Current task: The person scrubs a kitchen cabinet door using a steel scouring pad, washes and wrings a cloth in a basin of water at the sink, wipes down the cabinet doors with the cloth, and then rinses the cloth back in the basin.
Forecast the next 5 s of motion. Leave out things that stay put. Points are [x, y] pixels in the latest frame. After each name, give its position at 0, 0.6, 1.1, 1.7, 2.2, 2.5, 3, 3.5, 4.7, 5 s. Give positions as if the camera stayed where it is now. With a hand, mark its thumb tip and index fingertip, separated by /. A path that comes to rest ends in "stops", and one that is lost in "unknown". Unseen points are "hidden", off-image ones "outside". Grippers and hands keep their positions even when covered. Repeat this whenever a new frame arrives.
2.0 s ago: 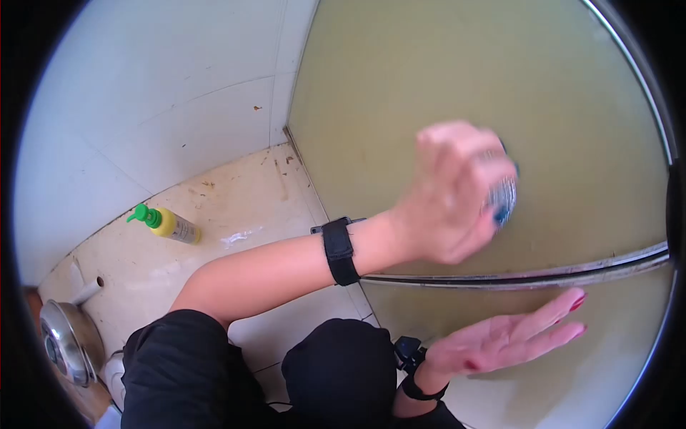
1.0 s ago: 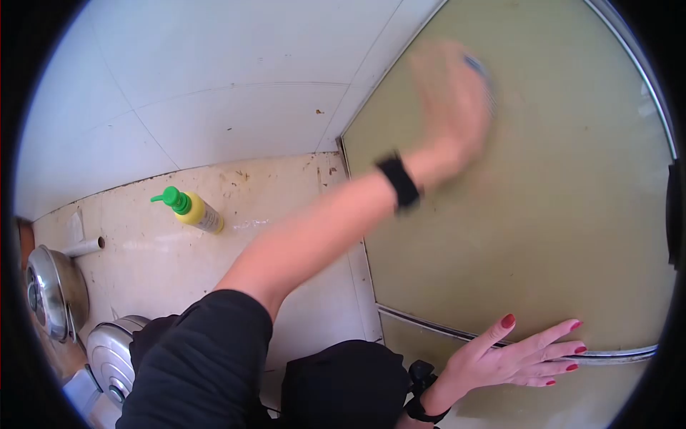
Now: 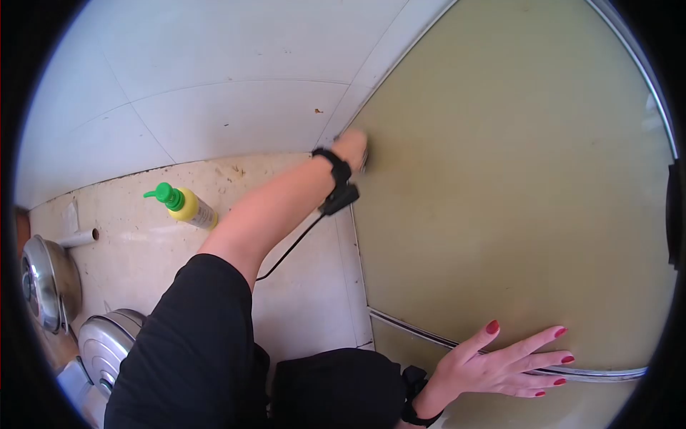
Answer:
steel scouring pad: [362, 153] hidden hidden [492, 123] [430, 136] [438, 146] [439, 144] [399, 189] hidden hidden
left hand: [363, 137]/[361, 126] [373, 112]/[374, 116] [401, 82]/[398, 80] [482, 104]/[464, 79] [414, 130]/[406, 128] [421, 130]/[411, 121] [441, 136]/[432, 113] [393, 170]/[379, 159] [478, 107]/[518, 83] [507, 165]/[566, 165]

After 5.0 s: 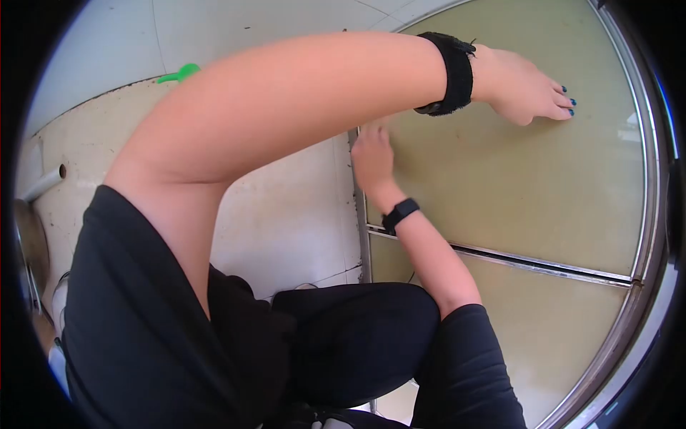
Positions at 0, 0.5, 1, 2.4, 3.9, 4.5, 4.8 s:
steel scouring pad: hidden hidden hidden [372, 206] [425, 217] [376, 112] [367, 116]
left hand: [532, 104]/[566, 117] [556, 108]/[586, 122] [557, 111]/[581, 115] [502, 104]/[525, 106] [424, 233]/[445, 235] [389, 126]/[378, 98] [375, 127]/[362, 106]
right hand: [363, 146]/[365, 138] [443, 135]/[453, 114] [434, 143]/[435, 122] [366, 221]/[367, 206] [429, 259]/[457, 254] [430, 247]/[463, 242] [429, 243]/[461, 238]

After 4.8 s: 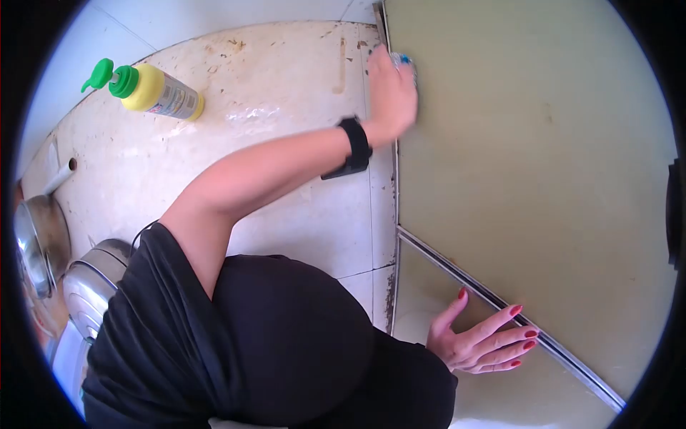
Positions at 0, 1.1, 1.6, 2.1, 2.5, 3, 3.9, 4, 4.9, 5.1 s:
steel scouring pad: [403, 73] [419, 63] [460, 41] outside outside outside outside [385, 6] [406, 5] [385, 19]
left hand: [416, 90]/[397, 58] [419, 53]/[404, 57] [469, 31]/[429, 10] outside outside [497, 13]/outside [457, 3]/outside [406, 24]/[402, 12] [430, 28]/[419, 27] [402, 34]/[396, 32]

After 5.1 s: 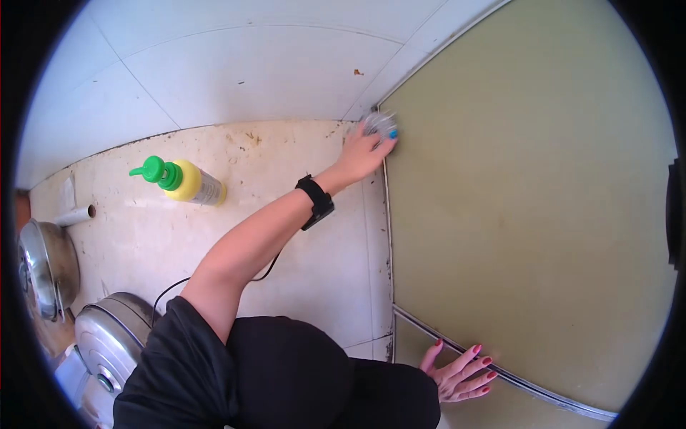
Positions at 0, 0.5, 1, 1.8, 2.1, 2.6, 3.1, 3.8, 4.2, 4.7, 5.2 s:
steel scouring pad: [379, 131] [496, 269] [472, 145] [541, 332] [443, 289] [436, 217] [110, 374] hidden [161, 381] hidden hidden
left hand: [393, 146]/[389, 140] [470, 304]/[470, 276] [474, 214]/[465, 193] [507, 339]/[505, 335] [419, 310]/[430, 293] [424, 254]/[426, 215] [119, 401]/[114, 370] unknown
right hand: [447, 340]/[480, 346] [447, 343]/[480, 347] [446, 343]/[481, 346] [447, 351]/[476, 356] [447, 357]/[463, 357] [422, 409]/[474, 367] unknown

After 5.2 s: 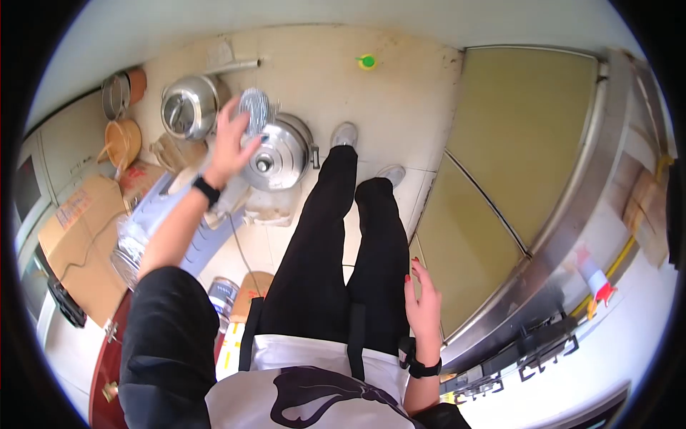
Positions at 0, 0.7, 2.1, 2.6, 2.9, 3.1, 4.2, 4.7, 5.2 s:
steel scouring pad: [253, 112] [284, 144] [462, 154] [568, 121] [561, 117] [549, 80] [558, 105] [463, 242] [369, 179]
left hand: [259, 138]/[250, 116] [305, 332]/[297, 292] [483, 173]/[486, 181] [576, 117]/[574, 112] [569, 104]/[564, 104] [558, 85]/[551, 88] [572, 106]/[564, 106] [494, 234]/[493, 229] [463, 348]/[490, 309]
right hand: [411, 278]/[416, 263] [417, 398]/[428, 391] [536, 287]/[577, 270] [540, 253]/[575, 247] [540, 260]/[572, 251] [540, 260]/[572, 250] [536, 267]/[570, 253] [546, 252]/[575, 245] [468, 416]/[491, 412]

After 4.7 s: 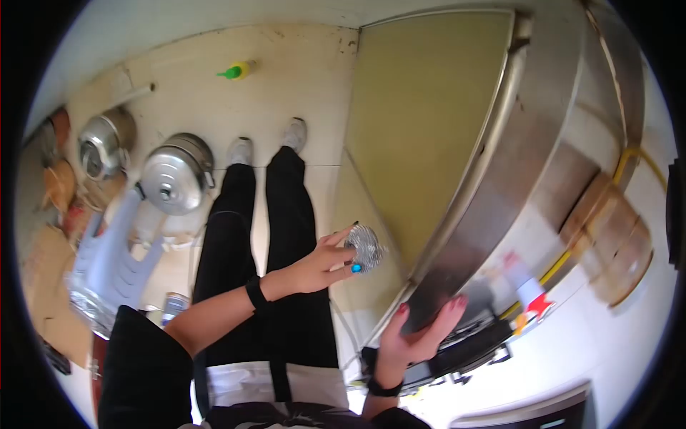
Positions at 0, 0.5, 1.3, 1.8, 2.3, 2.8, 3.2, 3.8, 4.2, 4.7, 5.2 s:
steel scouring pad: [363, 249] [215, 230] [378, 391] [362, 348] [373, 354] [381, 345] stops
light olive-green cloth: hidden hidden [359, 377] [359, 377] [359, 377] [359, 377] [357, 377] [356, 350] [362, 369] [363, 359] [358, 348]
dark olive-green cloth: hidden hidden hidden [364, 352] [364, 352] [364, 352] [364, 352] [364, 352] [362, 372] [372, 363] hidden
left hand: [354, 271]/[358, 262] outside/[225, 413] outside [373, 418]/[366, 416] [370, 402]/[364, 397] [374, 399]/[374, 394] [361, 383]/[365, 382] [362, 356]/[363, 352] [365, 373]/[364, 369] [366, 361]/[370, 357] [370, 347]/[368, 344]
right hand: [410, 304]/[454, 297] outside [332, 427]/[336, 427] [286, 420]/[287, 420] [279, 418]/[279, 418] [317, 414]/[318, 413] [345, 412]/[347, 411] [343, 404]/[344, 403] [349, 397]/[350, 395] [366, 368]/[368, 365] [370, 355]/[371, 352]

